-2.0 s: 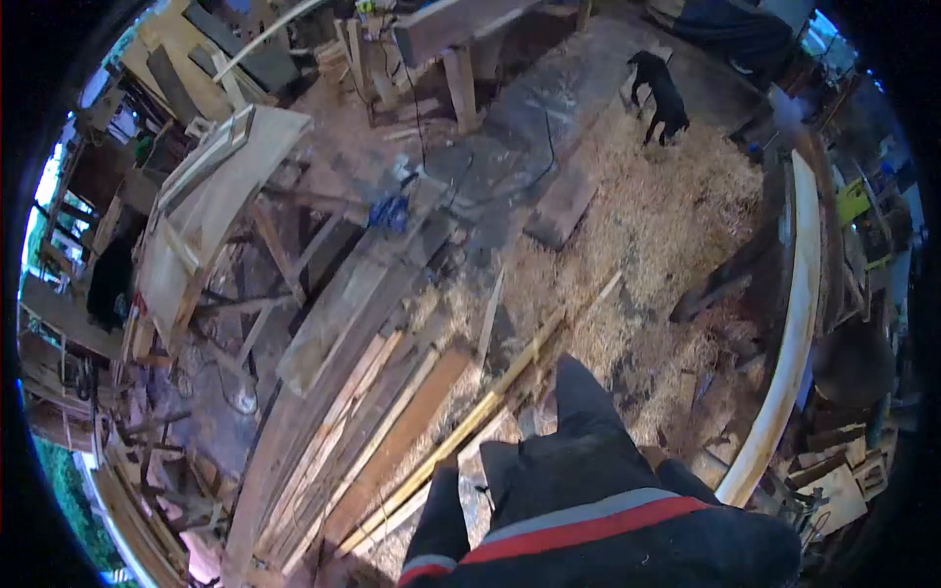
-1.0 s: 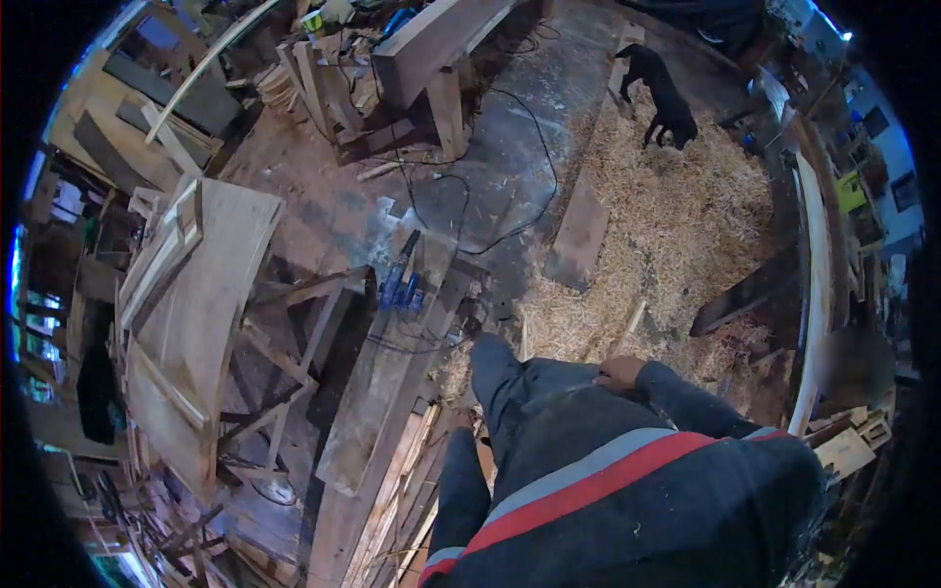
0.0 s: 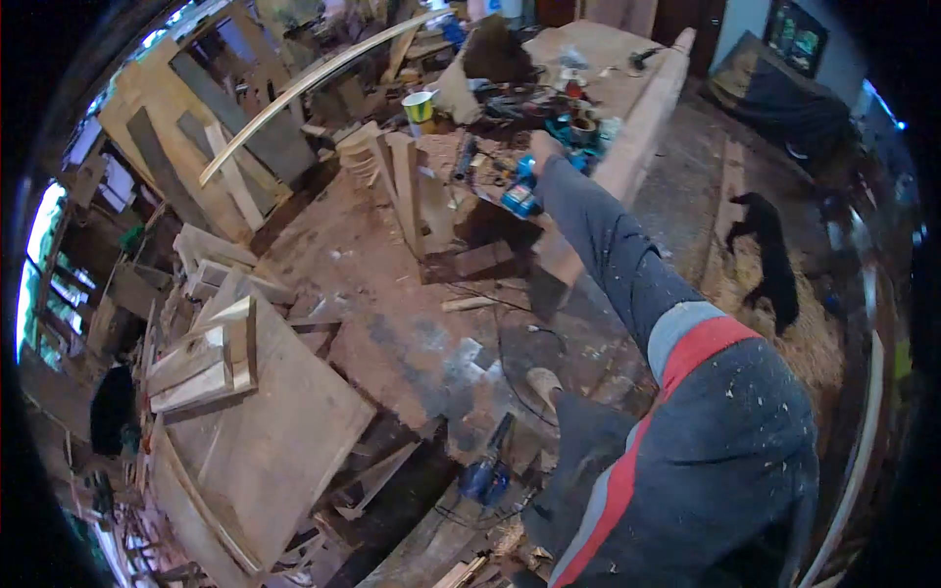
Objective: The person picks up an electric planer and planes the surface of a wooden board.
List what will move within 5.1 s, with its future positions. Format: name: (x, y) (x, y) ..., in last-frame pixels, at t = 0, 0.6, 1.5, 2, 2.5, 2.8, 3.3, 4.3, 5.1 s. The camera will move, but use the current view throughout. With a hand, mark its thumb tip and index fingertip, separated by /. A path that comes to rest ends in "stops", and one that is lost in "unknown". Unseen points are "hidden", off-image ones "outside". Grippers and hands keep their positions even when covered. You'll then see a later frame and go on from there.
blue electric planer: (525, 187) (524, 195) (675, 546) outside hidden outside hidden hidden outside
left hand: (507, 522)/(491, 526) (508, 459)/(479, 467) (592, 567)/(592, 545) (628, 581)/(635, 574) outside outside unknown
right hand: (525, 148)/(531, 145) (531, 145)/(528, 153) outside/(699, 582) outside unknown

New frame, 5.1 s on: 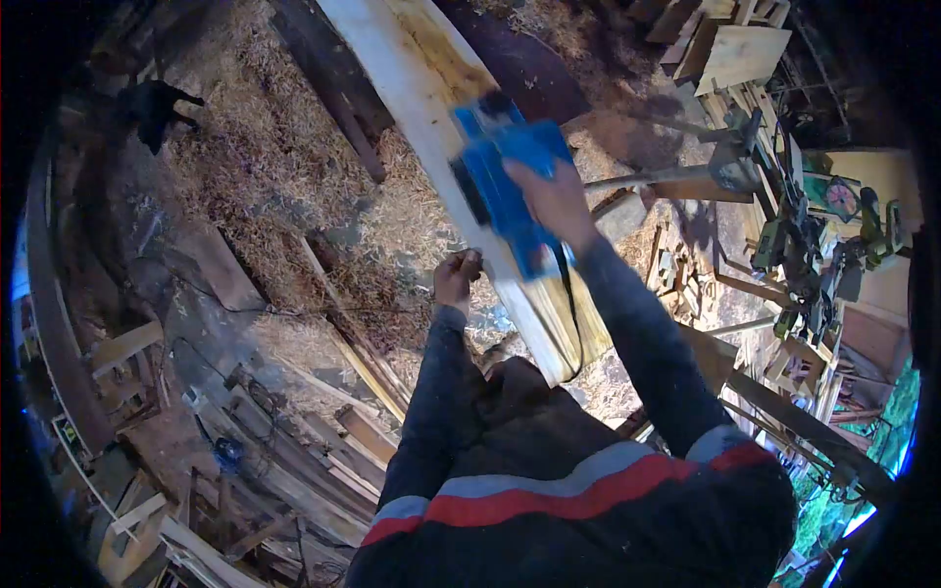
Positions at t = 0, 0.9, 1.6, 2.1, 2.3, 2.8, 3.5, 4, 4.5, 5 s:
blue electric planer: (515, 179) (615, 387) (549, 242) (662, 363) (683, 365) (636, 360) (453, 112) (428, 119) (584, 378) (589, 371)
black power cord: (573, 331) (450, 418) (446, 426) (420, 438) (428, 448) (434, 433) (415, 396) (438, 402) (478, 462) (459, 434)
left hand: (467, 253)/(475, 253) (485, 404)/(484, 413) (404, 403)/(422, 407) (439, 416)/(453, 420) (453, 429)/(464, 430) (471, 415)/(477, 422) (383, 376)/(403, 383) (441, 409)/(429, 403) (466, 463)/(458, 456) (446, 436)/(442, 425)
right hand: (510, 169)/(514, 171) (614, 410)/(617, 389) (530, 229)/(548, 230) (713, 350)/(709, 358) (726, 352)/(722, 359) (641, 380)/(649, 358) (441, 89)/(452, 98) (433, 103)/(435, 111) (589, 380)/(592, 361) (591, 396)/(598, 375)

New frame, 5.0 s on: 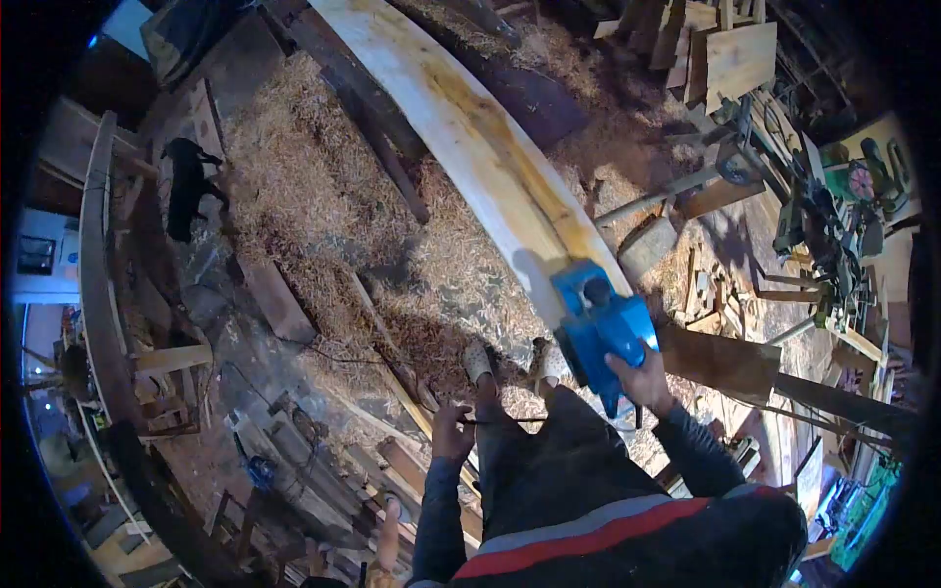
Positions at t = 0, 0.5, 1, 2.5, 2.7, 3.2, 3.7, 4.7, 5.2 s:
blue electric planer: (606, 335) (489, 154) (592, 296) (391, 29) (371, 27) (466, 103) (633, 335) (502, 117) (516, 157)
black power cord: (485, 422) (468, 384) (432, 404) (335, 197) (336, 185) (383, 213) (476, 217) stops
left hand: (472, 424)/(468, 411) (452, 425)/(445, 418) (423, 390)/(415, 385) (329, 205)/(326, 204) (321, 195)/(320, 201) (369, 236)/(367, 222) (646, 326)/(652, 314) (489, 76)/(484, 73) (486, 121)/(486, 117)
right hand: (609, 357)/(618, 343) (476, 131)/(491, 146) (587, 307)/(602, 290) (374, 22)/(387, 28) (357, 5)/(360, 15) (455, 114)/(477, 117) (621, 381)/(637, 377) (476, 110)/(493, 116) (489, 157)/(501, 156)

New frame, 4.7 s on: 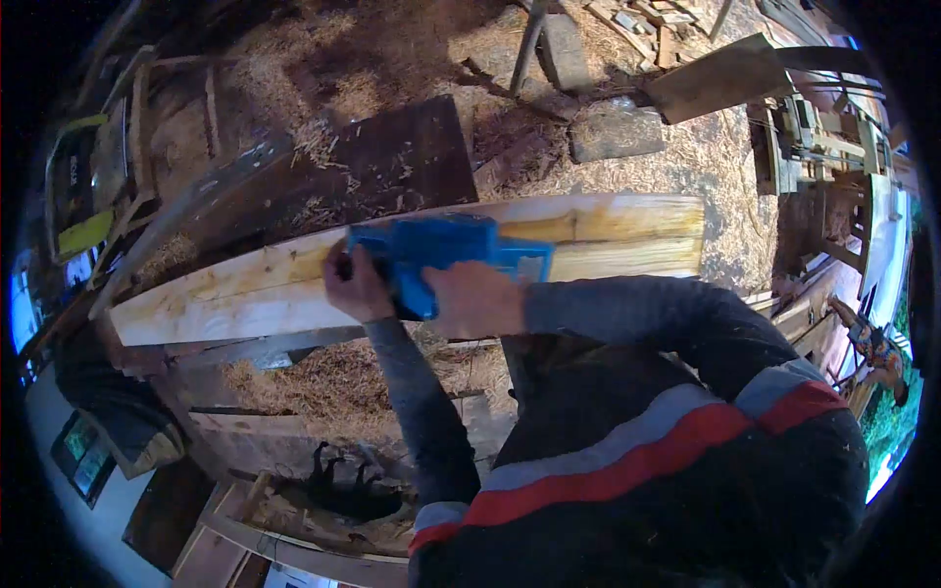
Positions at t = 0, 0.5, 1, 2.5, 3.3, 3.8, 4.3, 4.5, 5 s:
blue electric planer: (438, 265) (502, 272) (722, 263) (523, 323) (624, 308) (396, 322) (302, 319) (405, 316) (732, 256)
black power cord: (569, 376) (569, 376) (569, 376) (567, 340) (693, 264) (572, 337) (513, 389) (589, 365) (658, 375)
left hand: (357, 246)/(347, 245) (431, 279)/(426, 279) (726, 260)/(726, 256) (607, 311)/(597, 306) (688, 292)/(680, 286) (613, 350)/(594, 346) (558, 387)/(541, 383) (601, 385)/(593, 383) (701, 347)/(697, 341)
right hand: (437, 320)/(438, 283) (512, 335)/(501, 300) (741, 305)/(743, 280) (518, 346)/(514, 313) (626, 322)/(620, 298) (360, 345)/(374, 328) (270, 344)/(277, 328) (380, 334)/(379, 317) (751, 281)/(742, 248)

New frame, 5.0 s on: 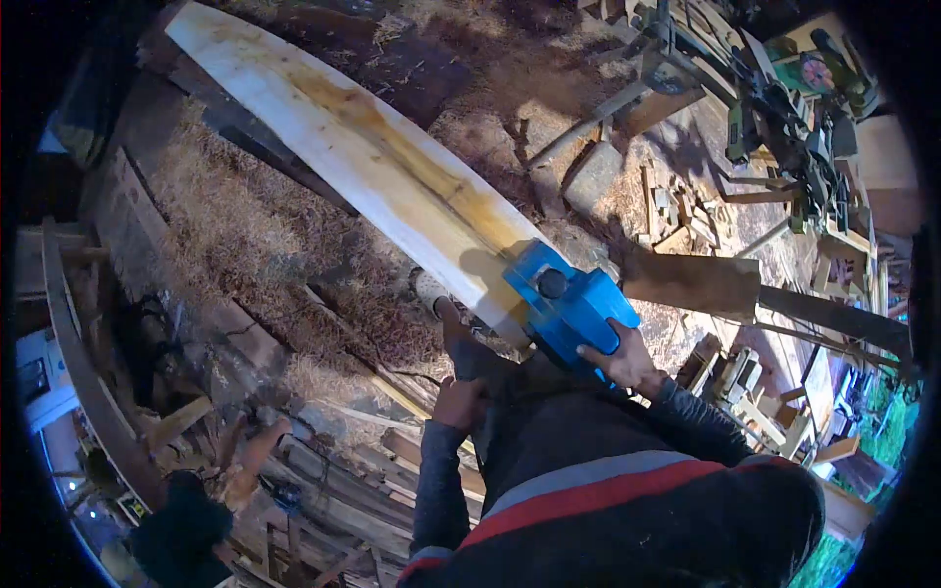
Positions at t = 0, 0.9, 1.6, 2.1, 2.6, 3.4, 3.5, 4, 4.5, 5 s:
blue electric planer: (573, 312) (281, 102) (452, 188) (565, 262) (404, 125) (257, 56) (266, 65) (448, 208) (294, 86) (209, 44)
black power cord: (419, 375) (315, 262) (386, 321) (573, 348) (391, 240) (204, 190) (208, 200) (312, 210) (249, 128) (178, 124)
left hand: (484, 402)/(484, 395) (338, 321)/(335, 317) (376, 336)/(379, 330) (461, 358)/(469, 348) (342, 271)/(348, 267) (220, 239)/(221, 230) (220, 250)/(222, 240) (305, 254)/(323, 237) (225, 181)/(237, 169) (172, 164)/(177, 160)
right hand: (578, 347)/(590, 320) (257, 89)/(267, 93) (453, 214)/(469, 190) (574, 302)/(587, 281) (398, 151)/(418, 141) (244, 44)/(252, 46) (253, 56)/(262, 57) (442, 245)/(487, 223) (282, 104)/(304, 95) (199, 44)/(208, 43)

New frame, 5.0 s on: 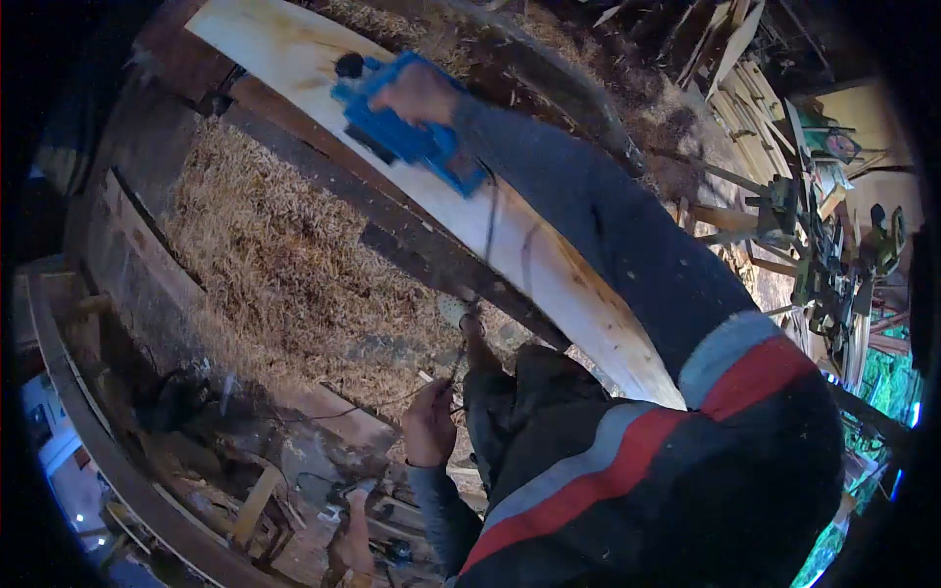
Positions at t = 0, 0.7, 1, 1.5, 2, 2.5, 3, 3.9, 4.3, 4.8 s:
blue electric planer: (404, 121) (646, 333) (680, 390) (607, 277) (392, 108) (471, 176) (652, 353) (396, 104) (271, 39) (232, 27)
black power cord: (465, 345) (585, 421) (669, 431) (615, 380) (465, 324) (498, 364) (607, 353) (417, 239) (320, 141) (235, 145)
left hand: (448, 395)/(447, 383) (557, 430)/(562, 421) (631, 435)/(639, 425) (553, 402)/(554, 394) (452, 374)/(449, 363) (460, 414)/(461, 401) (586, 389)/(592, 381) (357, 261)/(363, 252) (271, 191)/(275, 192) (220, 191)/(223, 184)
right hand: (376, 109)/(396, 115) (654, 365)/(657, 337) (684, 424)/(691, 403) (611, 309)/(615, 287) (364, 93)/(389, 100) (456, 167)/(459, 152) (658, 392)/(662, 365) (397, 125)/(415, 111) (255, 41)/(270, 38) (214, 26)/(227, 25)

